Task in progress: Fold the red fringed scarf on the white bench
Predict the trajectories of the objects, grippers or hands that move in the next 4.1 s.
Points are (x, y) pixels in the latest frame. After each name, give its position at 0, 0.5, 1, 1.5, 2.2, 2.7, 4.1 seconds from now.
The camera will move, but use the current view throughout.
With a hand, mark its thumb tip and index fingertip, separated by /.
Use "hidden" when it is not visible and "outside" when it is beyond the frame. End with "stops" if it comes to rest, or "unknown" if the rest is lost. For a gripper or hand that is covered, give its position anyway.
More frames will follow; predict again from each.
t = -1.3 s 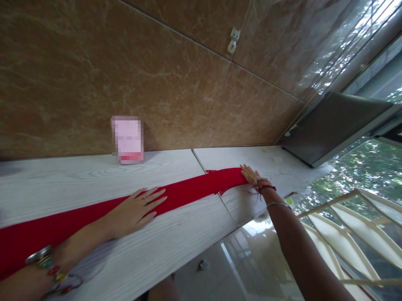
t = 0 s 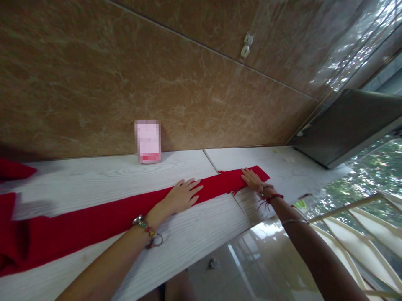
red fringed scarf: (148, 202) (141, 204) (145, 204) (141, 206) (137, 208) (133, 209) (146, 206)
left hand: (198, 196)/(203, 188) (197, 195)/(200, 186) (137, 217)/(143, 199) (132, 216)/(140, 199) (129, 212)/(134, 194) (130, 228)/(130, 194) (131, 219)/(135, 197)
right hand: (242, 181)/(235, 174) (206, 188)/(202, 178) (201, 193)/(199, 182) (146, 211)/(142, 197) (148, 210)/(142, 197) (145, 220)/(135, 214) (189, 195)/(184, 184)

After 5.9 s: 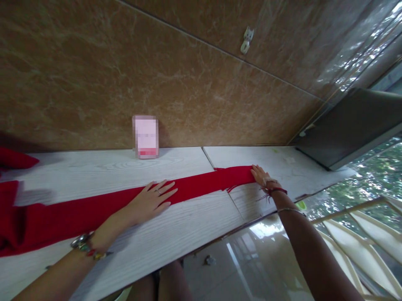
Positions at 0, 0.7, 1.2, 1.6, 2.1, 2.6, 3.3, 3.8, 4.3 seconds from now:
red fringed scarf: (151, 194) (157, 194) (156, 197) (156, 196) (157, 194) (169, 185) (205, 186) (217, 193) (203, 183)
left hand: (171, 203)/(178, 192) (168, 188)/(174, 180) (171, 185)/(170, 184) (175, 184)/(175, 184) (177, 180)/(178, 181) (201, 165)/(200, 164) (250, 145)/(250, 145) (263, 153)/(258, 146) (242, 179)/(248, 171)
right hand: (252, 170)/(247, 165) (194, 198)/(188, 193) (191, 198)/(186, 196) (184, 198)/(181, 198) (186, 192)/(182, 191) (207, 184)/(196, 177) (262, 162)/(262, 164) (265, 160)/(265, 159) (268, 162)/(266, 161)

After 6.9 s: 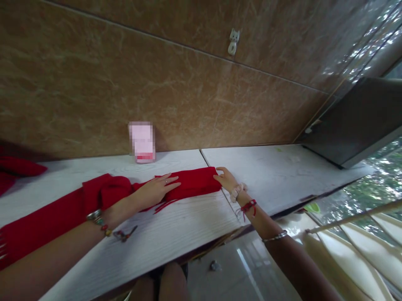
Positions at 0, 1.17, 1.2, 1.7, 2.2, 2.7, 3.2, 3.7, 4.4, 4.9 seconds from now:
left hand: (164, 188)/(180, 184) (185, 195)/(186, 180) (185, 195)/(186, 180) (185, 195)/(185, 179) (182, 196)/(181, 179) (181, 193)/(179, 176) (181, 192)/(184, 181) (176, 191)/(183, 178) (166, 192)/(183, 182) (174, 195)/(184, 185)
right hand: (214, 176)/(215, 171) (207, 179)/(203, 172) (209, 178)/(205, 171) (196, 183)/(192, 175) (214, 178)/(209, 171) (188, 184)/(185, 174) (196, 186)/(192, 178) (197, 185)/(190, 183) (199, 189)/(191, 188) (196, 188)/(188, 187)

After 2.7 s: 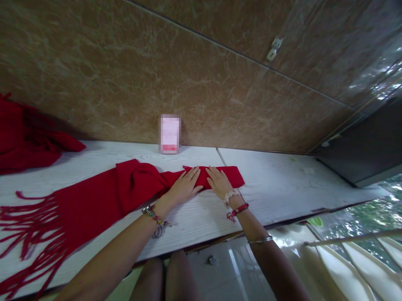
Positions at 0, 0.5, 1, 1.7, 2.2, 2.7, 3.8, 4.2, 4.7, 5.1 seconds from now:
left hand: (202, 186)/(201, 170) (202, 185)/(204, 175) (198, 183)/(204, 173) (188, 183)/(203, 176) (195, 187)/(204, 179) (196, 190)/(206, 183) (197, 189)/(205, 178) (194, 170)/(201, 165) (198, 180)/(202, 181) (194, 181)/(199, 184)
right hand: (208, 179)/(204, 169) (216, 182)/(211, 173) (217, 181)/(209, 178) (218, 185)/(210, 183) (216, 184)/(208, 181) (215, 186)/(208, 183) (215, 178)/(214, 169) (218, 180)/(211, 175) (221, 178)/(213, 175) (223, 181)/(215, 178)

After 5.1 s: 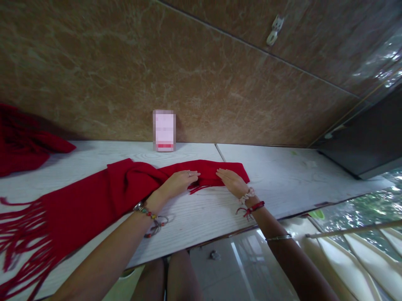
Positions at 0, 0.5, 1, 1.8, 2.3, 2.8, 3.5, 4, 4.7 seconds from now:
left hand: (191, 179)/(197, 182) (198, 183)/(200, 182) (200, 180)/(202, 181) (200, 180)/(202, 181) (198, 180)/(198, 182) (197, 182)/(198, 184) (206, 181)/(208, 180) (206, 184)/(204, 170) (205, 186)/(202, 170)
right hand: (222, 178)/(213, 175) (218, 181)/(213, 177) (218, 179)/(209, 178) (218, 178)/(213, 180) (215, 182)/(210, 181) (213, 184)/(211, 186) (220, 173)/(218, 166) (232, 170)/(228, 163) (234, 171)/(230, 165)

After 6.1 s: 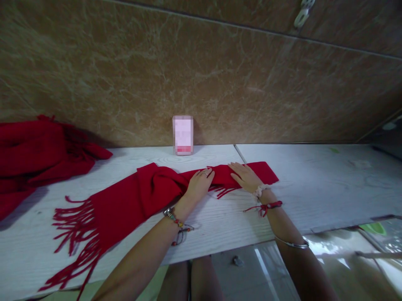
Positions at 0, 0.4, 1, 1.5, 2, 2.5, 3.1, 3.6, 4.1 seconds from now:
red fringed scarf: (180, 181) (192, 175) (212, 180) (207, 179) (202, 181) (200, 182) (197, 182) (196, 184) (196, 185)
left hand: (206, 179)/(214, 173) (183, 178)/(190, 175) (172, 185)/(172, 169) (161, 179)/(159, 163) (130, 184)/(125, 167) unknown
right hand: (230, 174)/(226, 166) (233, 174)/(229, 166) (268, 172)/(261, 166) (202, 178)/(200, 163) (207, 176)/(202, 164) (207, 177)/(203, 167) (208, 176)/(203, 170) (214, 185)/(204, 182) (214, 191)/(201, 188)

